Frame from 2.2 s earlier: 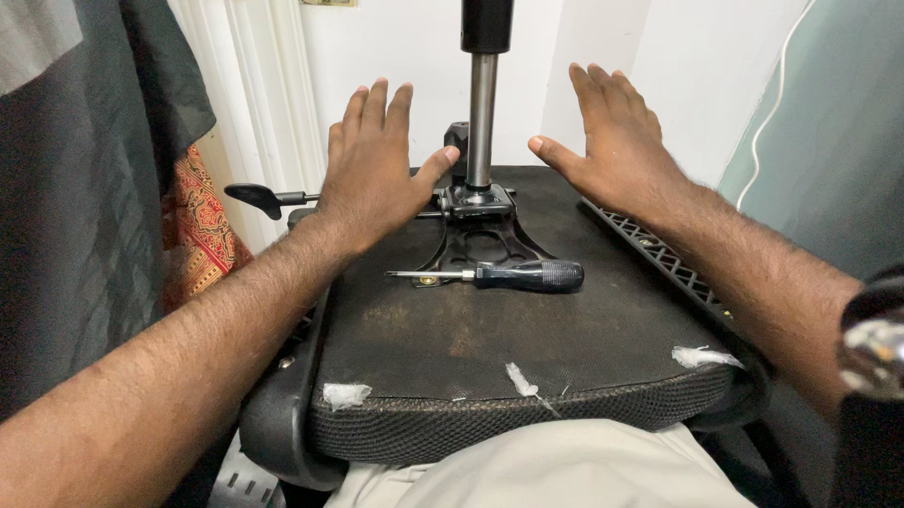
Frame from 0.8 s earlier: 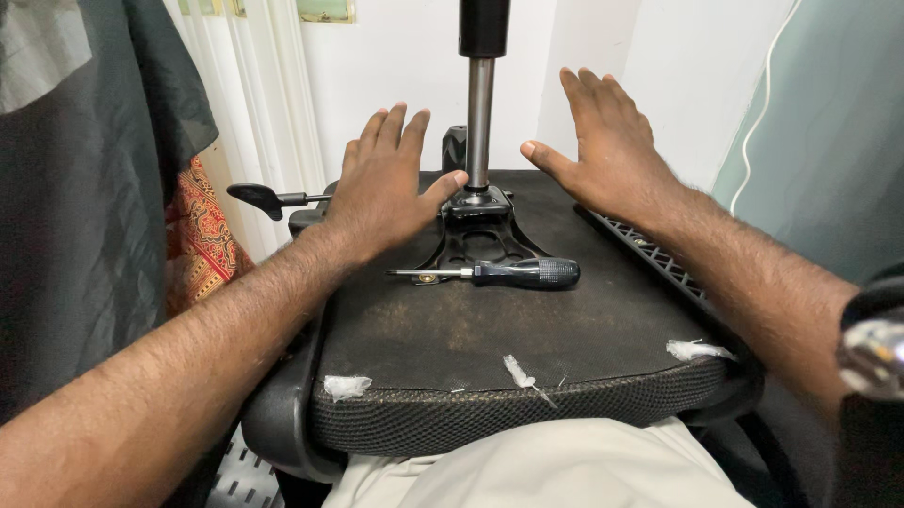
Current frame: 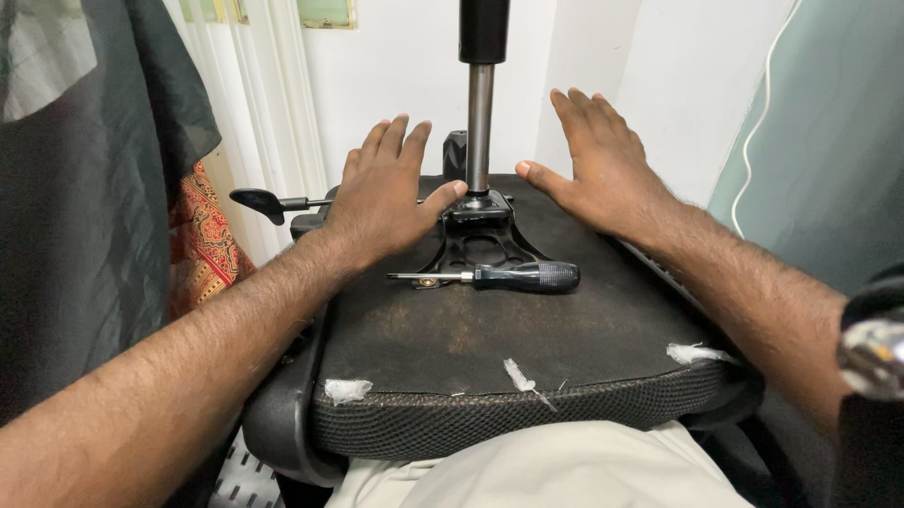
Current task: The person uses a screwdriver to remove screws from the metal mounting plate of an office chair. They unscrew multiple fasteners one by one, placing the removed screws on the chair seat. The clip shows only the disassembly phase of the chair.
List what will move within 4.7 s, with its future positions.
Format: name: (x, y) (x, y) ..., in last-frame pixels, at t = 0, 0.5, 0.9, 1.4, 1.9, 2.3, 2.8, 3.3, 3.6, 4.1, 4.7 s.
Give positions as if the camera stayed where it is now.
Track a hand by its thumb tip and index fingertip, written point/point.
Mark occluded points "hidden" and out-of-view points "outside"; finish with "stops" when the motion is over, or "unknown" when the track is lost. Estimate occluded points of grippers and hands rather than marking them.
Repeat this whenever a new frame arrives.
black-handled screwdriver: (484, 278) (483, 278) (486, 265) (483, 172) (453, 166) (443, 164) (435, 164) (432, 167) (436, 169) stops
left hand: (457, 188)/(421, 126) (488, 265)/(455, 263) (460, 272)/(449, 271) (480, 199)/(463, 226) (462, 184)/(454, 215) (444, 167)/(445, 213) (441, 169)/(443, 206) (439, 169)/(446, 176) (446, 174)/(445, 182) stops
right hand: (525, 171)/(558, 99) (504, 274)/(516, 250) (526, 277)/(532, 258) (509, 118)/(522, 51) (457, 109)/(464, 46) (443, 115)/(449, 50) (423, 102)/(434, 53) (434, 107)/(423, 63) (428, 88)/(430, 64) (427, 87)/(436, 72) (427, 87)/(436, 72)

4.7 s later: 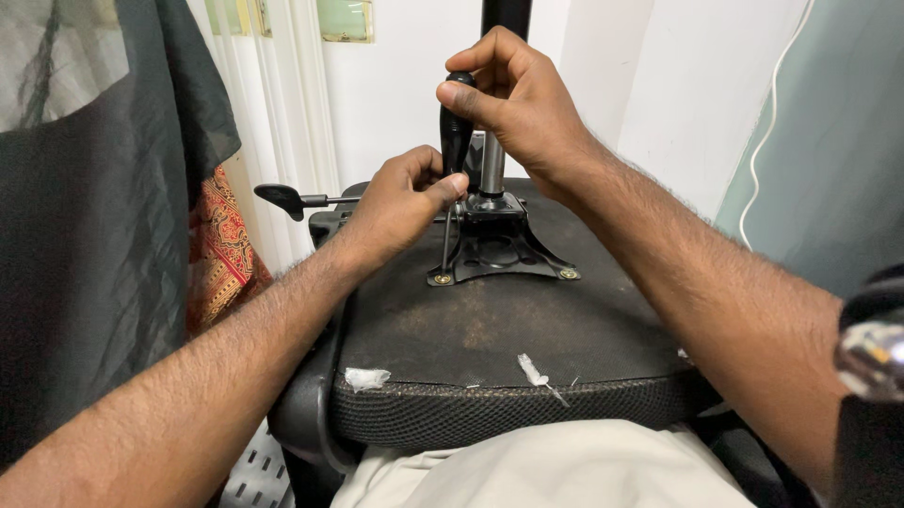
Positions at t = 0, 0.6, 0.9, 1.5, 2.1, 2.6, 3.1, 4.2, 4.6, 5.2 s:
left hand: (462, 176)/(457, 187) (468, 180)/(434, 187) (475, 184)/(432, 187) (454, 156)/(454, 168) (444, 144)/(456, 157) (463, 161)/(443, 163) (447, 160)/(446, 155) (452, 153)/(449, 150) (451, 160)/(452, 159) (448, 157)/(453, 158)
right hand: (445, 89)/(454, 75) (452, 88)/(444, 68) (429, 94)/(444, 75) (447, 86)/(437, 68) (452, 83)/(442, 65) (441, 77)/(445, 79) (465, 64)/(449, 64) (458, 73)/(461, 51) (473, 63)/(463, 42) (475, 66)/(461, 45)

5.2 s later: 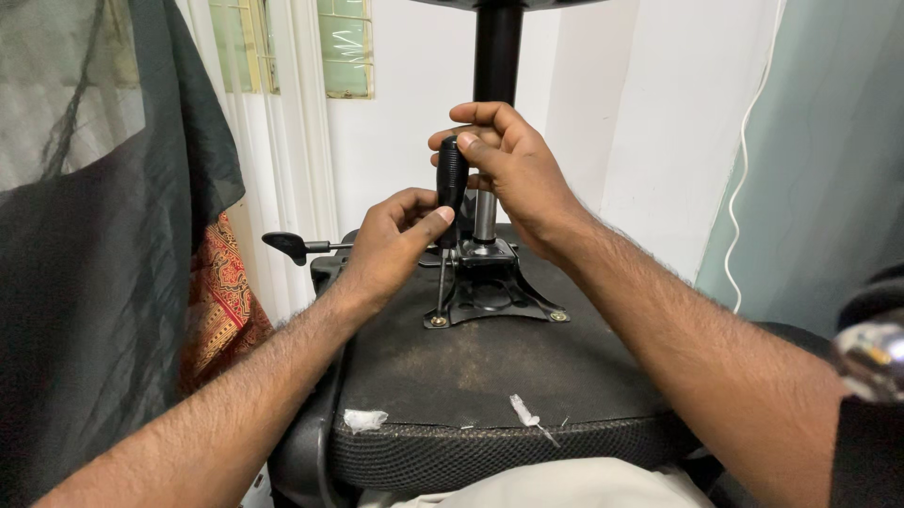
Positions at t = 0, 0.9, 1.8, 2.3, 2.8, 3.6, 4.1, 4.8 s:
right hand: (469, 135)/(456, 115) (450, 136)/(455, 123) (444, 134)/(446, 137) (443, 137)/(445, 138) (460, 132)/(448, 129) (456, 126)/(448, 135) (463, 135)/(447, 129) (464, 128)/(451, 113)

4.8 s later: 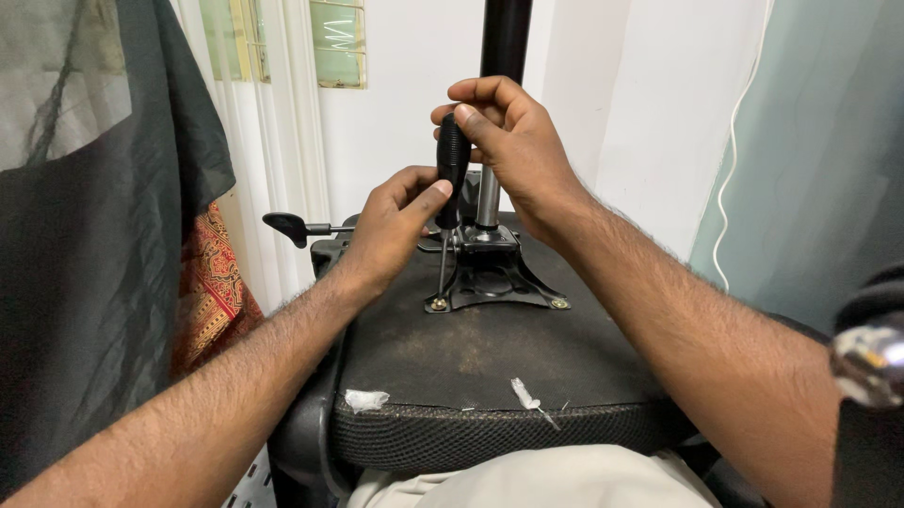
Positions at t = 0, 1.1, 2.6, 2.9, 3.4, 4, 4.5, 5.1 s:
left hand: (444, 187)/(448, 185) (462, 164)/(443, 155) (453, 170)/(449, 163) (451, 163)/(445, 156) (467, 172)/(449, 163) (463, 173)/(446, 170) (447, 162)/(445, 169) (450, 161)/(445, 170)
right hand: (465, 107)/(453, 92) (447, 111)/(456, 97) (444, 124)/(455, 117) (451, 123)/(449, 132) (447, 122)/(459, 120) (444, 122)/(467, 101) (462, 118)/(460, 105) (463, 120)/(460, 107)

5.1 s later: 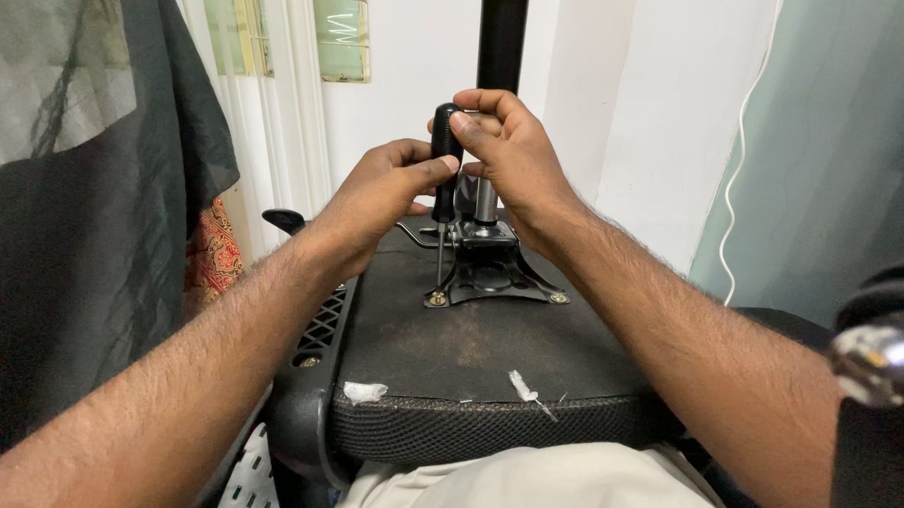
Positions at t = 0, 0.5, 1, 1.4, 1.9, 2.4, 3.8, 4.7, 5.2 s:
left hand: (450, 158)/(446, 167) (464, 173)/(445, 167) (453, 170)/(447, 171) (463, 170)/(448, 173) (460, 172)/(445, 167) (447, 162)/(448, 163) stops
right hand: (463, 116)/(461, 104) (443, 115)/(461, 98) (451, 116)/(461, 104) (451, 122)/(464, 98) (443, 121)/(459, 108) (461, 115)/(444, 109) (462, 110)/(438, 116) (457, 109)/(447, 106) (455, 115)/(444, 111)

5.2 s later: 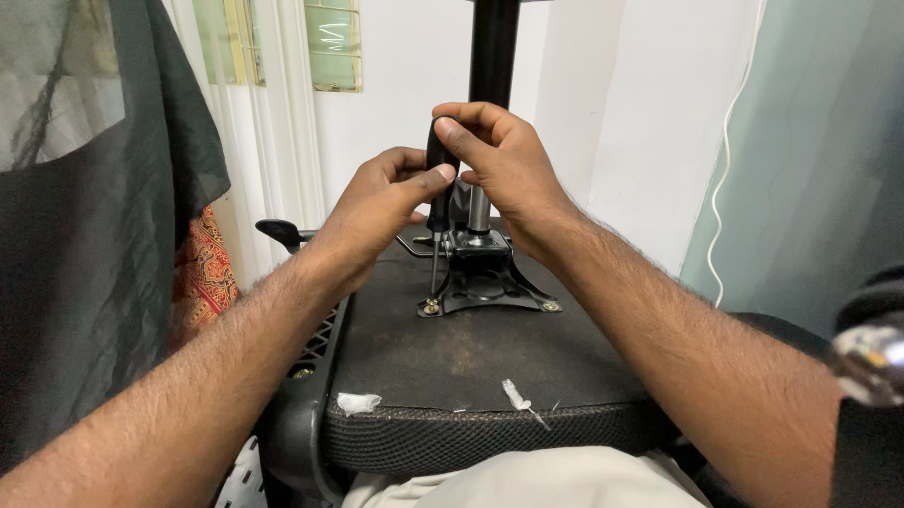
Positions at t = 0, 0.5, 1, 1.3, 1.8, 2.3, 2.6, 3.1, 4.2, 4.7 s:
right hand: (449, 123)/(438, 119) (437, 115)/(453, 113) (448, 118)/(435, 120) (454, 115)/(428, 118) (442, 117)/(447, 123) (467, 113)/(435, 121) (441, 115)/(448, 122) (461, 115)/(432, 111) (437, 118)/(447, 108) (454, 115)/(441, 100)

